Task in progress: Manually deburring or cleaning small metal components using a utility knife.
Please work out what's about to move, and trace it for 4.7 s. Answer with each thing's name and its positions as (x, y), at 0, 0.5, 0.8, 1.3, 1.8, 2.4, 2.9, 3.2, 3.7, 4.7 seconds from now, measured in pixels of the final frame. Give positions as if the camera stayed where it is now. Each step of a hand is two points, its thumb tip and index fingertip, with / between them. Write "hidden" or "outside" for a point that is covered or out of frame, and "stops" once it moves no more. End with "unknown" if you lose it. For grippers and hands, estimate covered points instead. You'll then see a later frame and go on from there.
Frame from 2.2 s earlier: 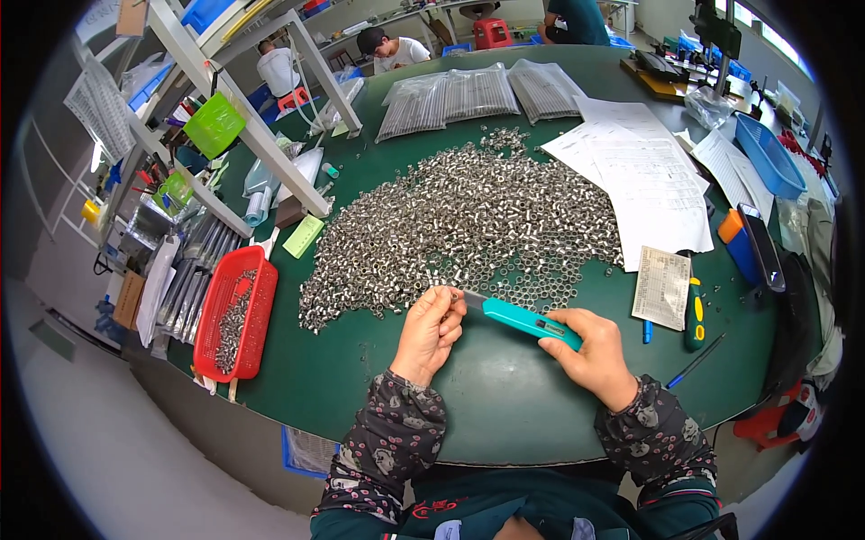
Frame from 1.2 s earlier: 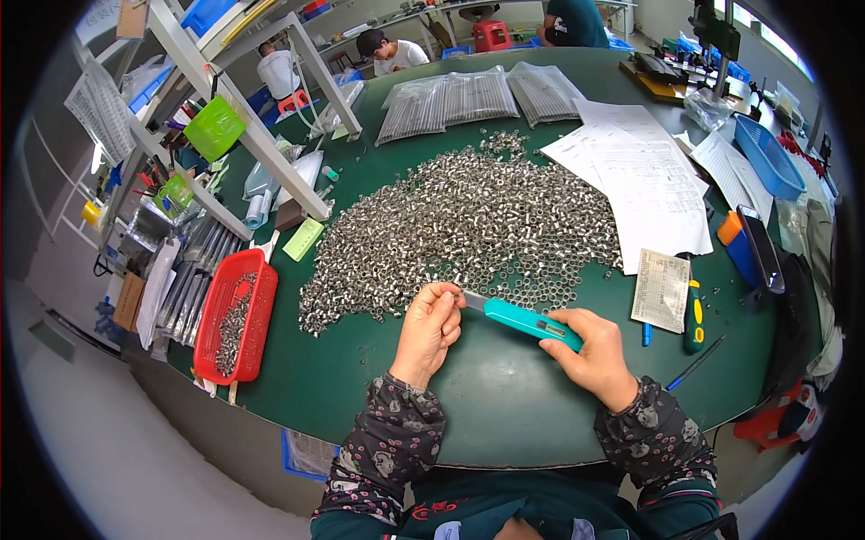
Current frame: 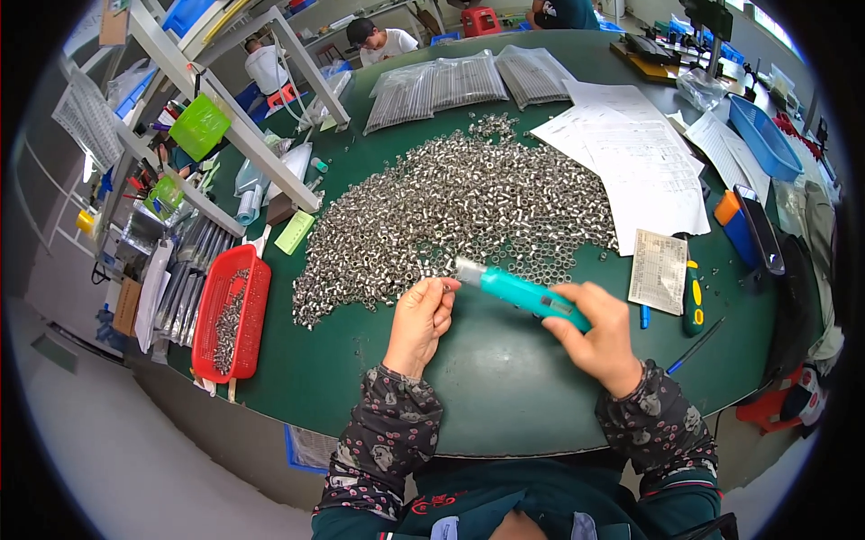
teal utility knife: (524, 294) (547, 267) (541, 270) (519, 303) (516, 308) stops
left hand: (438, 281)/(453, 284) (512, 313)/(509, 304) (510, 304)/(504, 300) (440, 278)/(445, 275) (443, 277)/(452, 271) (443, 279)/(454, 280) (440, 279)/(452, 285) stops
right hand: (553, 319)/(560, 293) (562, 301)/(573, 274) (557, 303)/(568, 277) (540, 327)/(546, 304) (538, 327)/(539, 308) (538, 329)/(540, 312) (540, 328)/(543, 306) stops

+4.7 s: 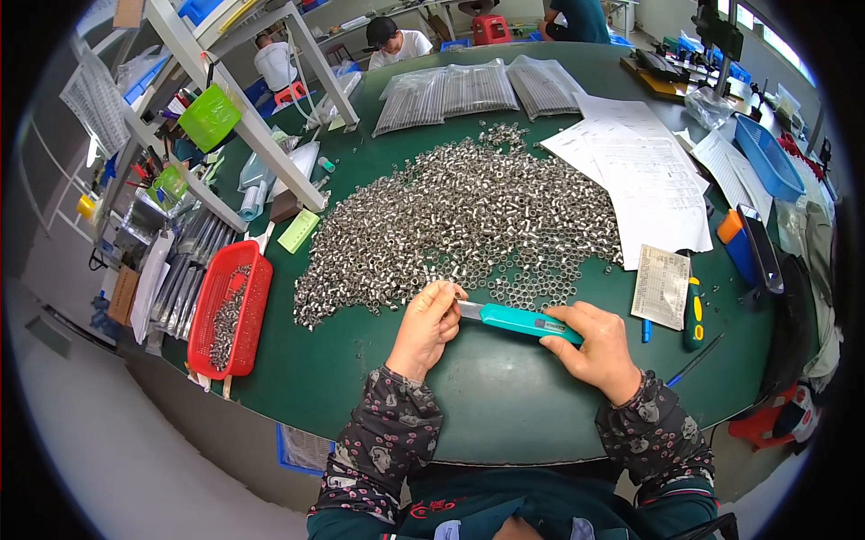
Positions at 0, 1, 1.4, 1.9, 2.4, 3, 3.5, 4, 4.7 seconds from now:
small metal ring: (456, 297) (456, 300) (456, 301) (458, 314) (460, 292) (457, 286) (454, 286) (453, 286) (442, 281)
left hand: (446, 283)/(459, 297) (450, 289)/(458, 298) (450, 289)/(456, 302) (455, 297)/(453, 314) (445, 288)/(458, 294) (446, 289)/(453, 283) (445, 286)/(449, 282) (444, 289)/(450, 286) (432, 280)/(440, 277)
right hand: (546, 339)/(552, 316) (546, 339)/(552, 315) (547, 339)/(554, 314) (553, 341)/(557, 313) (561, 330)/(566, 301) (545, 338)/(550, 316) (544, 339)/(548, 319) (551, 331)/(560, 309) (553, 338)/(559, 312)

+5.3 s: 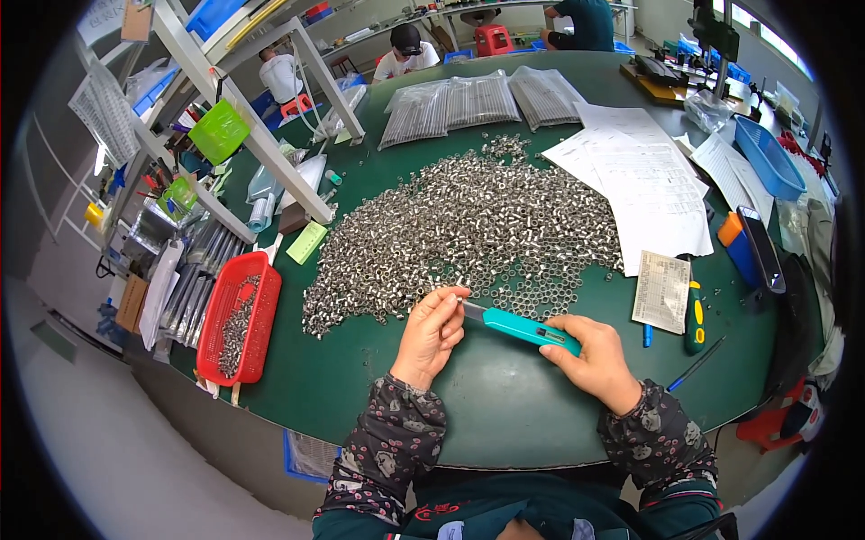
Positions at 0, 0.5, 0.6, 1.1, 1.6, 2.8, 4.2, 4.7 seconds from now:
teal utility knife: (523, 328) (522, 331) (522, 331) (520, 328) (528, 321) (523, 327) (545, 299) (527, 326)
small metal ring: hidden hidden hidden hidden hidden hidden (466, 311) (461, 294)
left hand: (449, 295)/(461, 292) (450, 298)/(462, 297) (451, 299)/(462, 298) (449, 295)/(460, 307) (445, 292)/(461, 298) (450, 295)/(464, 306) (466, 305)/(471, 303) (449, 293)/(462, 292)
right hand: (546, 350)/(550, 326) (544, 352)/(548, 329) (545, 352)/(549, 329) (548, 348)/(555, 324) (551, 343)/(557, 319) (550, 345)/(557, 322) (561, 327)/(568, 306) (547, 347)/(552, 327)

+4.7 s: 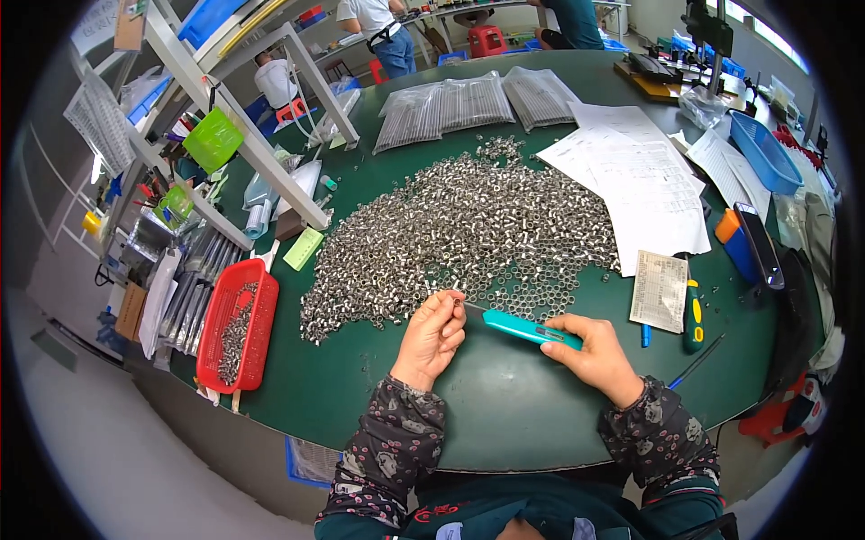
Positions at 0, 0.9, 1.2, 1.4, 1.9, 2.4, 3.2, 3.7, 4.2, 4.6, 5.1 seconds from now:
right hand: (544, 349)/(549, 329) (550, 340)/(557, 316) (547, 344)/(552, 321) (544, 348)/(548, 327) (545, 348)/(549, 325) (547, 346)/(550, 322) (546, 346)/(552, 322) (545, 348)/(549, 327) (549, 345)/(556, 321) (552, 339)/(559, 314) (545, 348)/(550, 325)

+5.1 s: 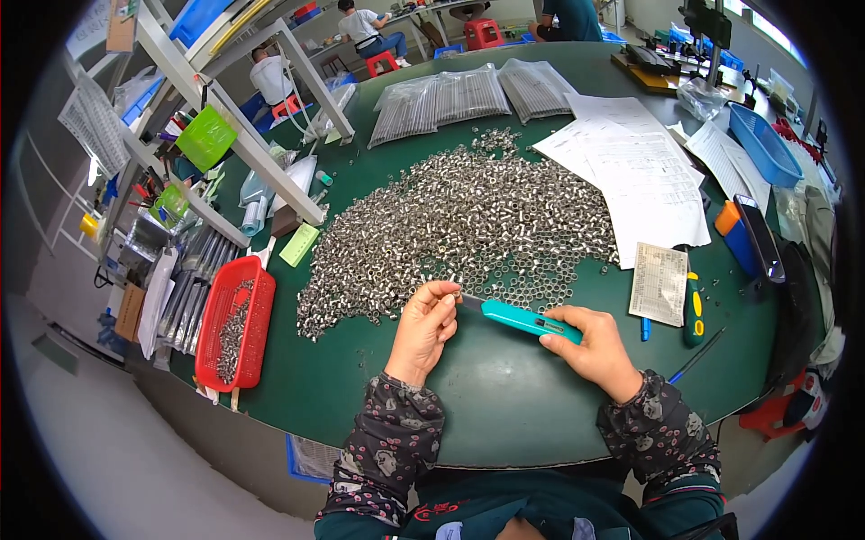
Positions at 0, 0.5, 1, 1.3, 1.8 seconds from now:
teal utility knife: (523, 319) (518, 319) (525, 319) (553, 279) (541, 288)
left hand: (451, 297)/(455, 288) (448, 296)/(460, 293) (449, 298)/(460, 295) (470, 301)/(473, 303) (493, 306)/(488, 304)
right hand: (543, 341)/(549, 318) (546, 339)/(552, 314) (550, 335)/(555, 312) (567, 310)/(576, 289) (558, 319)/(566, 294)

